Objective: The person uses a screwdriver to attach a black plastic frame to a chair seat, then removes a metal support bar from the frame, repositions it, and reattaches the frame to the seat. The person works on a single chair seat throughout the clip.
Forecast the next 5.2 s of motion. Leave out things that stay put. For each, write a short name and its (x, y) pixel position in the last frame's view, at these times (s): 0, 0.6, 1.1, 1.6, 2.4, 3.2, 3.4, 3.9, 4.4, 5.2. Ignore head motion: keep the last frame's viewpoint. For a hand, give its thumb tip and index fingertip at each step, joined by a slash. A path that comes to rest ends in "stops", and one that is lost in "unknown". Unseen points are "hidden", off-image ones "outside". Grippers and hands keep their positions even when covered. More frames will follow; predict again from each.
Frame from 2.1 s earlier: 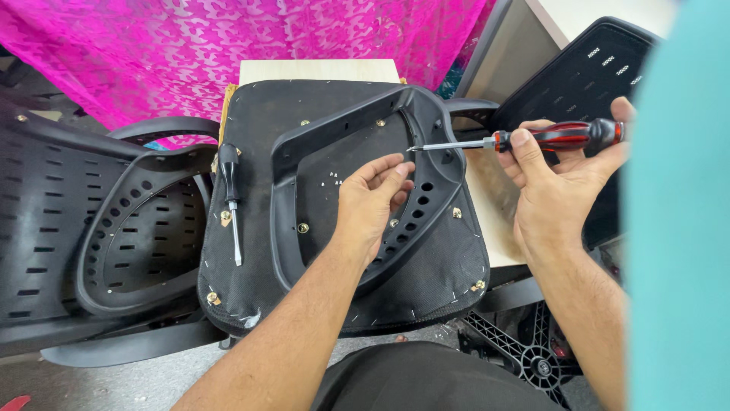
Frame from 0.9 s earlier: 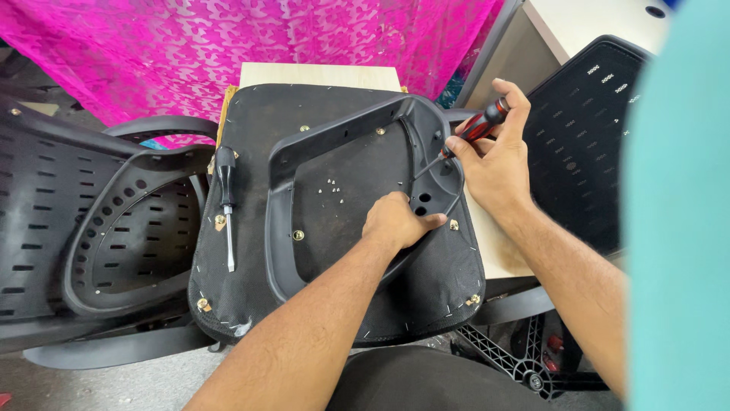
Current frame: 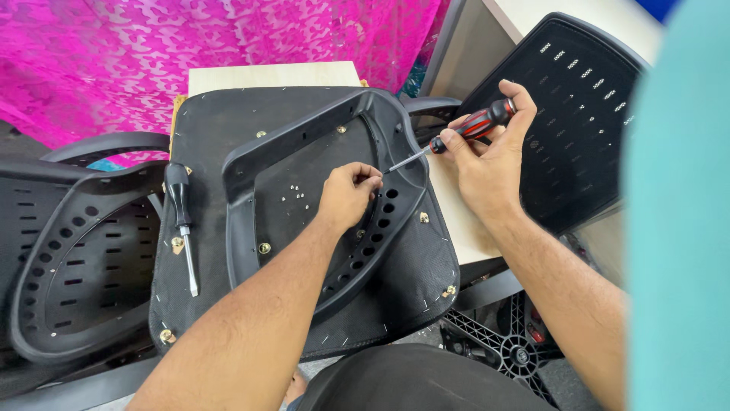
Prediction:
red and black screwdriver: (453, 135) (450, 139) (456, 145) (446, 145) (412, 140) (389, 138) (377, 131) (364, 137) (388, 132) (380, 137)
small metal screw: (382, 175) (384, 180) (386, 181) (384, 189) (378, 197) stops
left hand: (376, 180)/(379, 179) (378, 182)/(382, 183) (380, 184)/(384, 180) (381, 191)/(382, 186) (390, 207)/(374, 204) stops
right hand: (448, 135)/(502, 86) (440, 137)/(496, 97) (447, 148)/(506, 102) (433, 153)/(486, 99) (398, 151)/(433, 81) (383, 133)/(388, 78) (366, 118)/(358, 58) (344, 127)/(342, 81) (385, 122)/(381, 76) (364, 110)/(360, 74)

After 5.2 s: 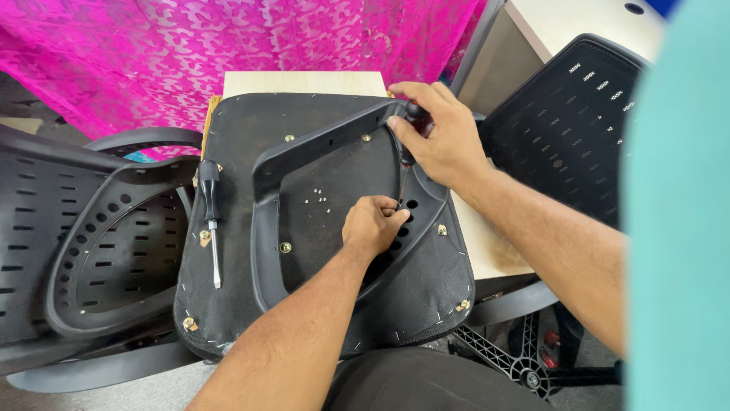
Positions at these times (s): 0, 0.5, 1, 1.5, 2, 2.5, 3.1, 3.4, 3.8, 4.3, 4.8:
red and black screwdriver: (408, 148) (410, 150) (411, 141) (409, 147) (417, 142) (404, 149) (407, 147) (408, 147) (402, 146) (407, 144) (427, 152)
right hand: (394, 122)/(393, 87) (402, 111)/(407, 86) (394, 128)/(387, 85) (400, 105)/(402, 84) (413, 135)/(403, 93) (385, 114)/(389, 80) (398, 130)/(400, 95) (404, 129)/(401, 95) (396, 130)/(391, 93) (398, 132)/(411, 94) (422, 140)/(441, 109)

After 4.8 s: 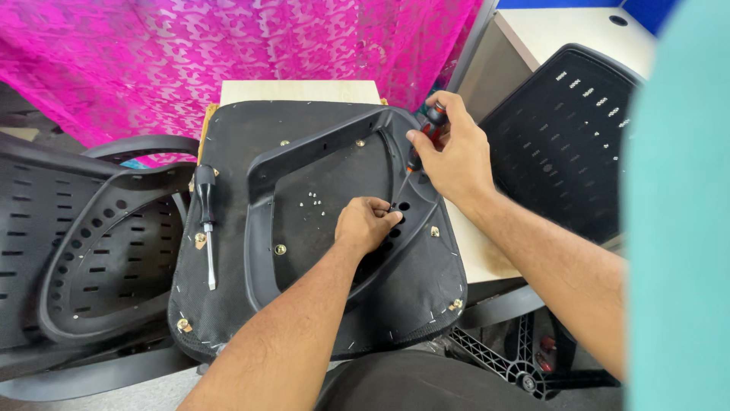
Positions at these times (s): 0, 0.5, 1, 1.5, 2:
red and black screwdriver: (419, 152) (462, 141) (458, 167) (454, 158) (450, 157)
small metal screw: hidden (325, 197) (347, 189) (370, 179) (368, 179)
left hand: (397, 216)/(385, 208) (320, 200)/(321, 196) (325, 206)/(326, 205) (361, 185)/(365, 180) (365, 181)/(368, 176)
right hand: (414, 140)/(432, 110) (471, 121)/(500, 89) (474, 147)/(503, 124) (482, 144)/(507, 126) (471, 135)/(504, 126)

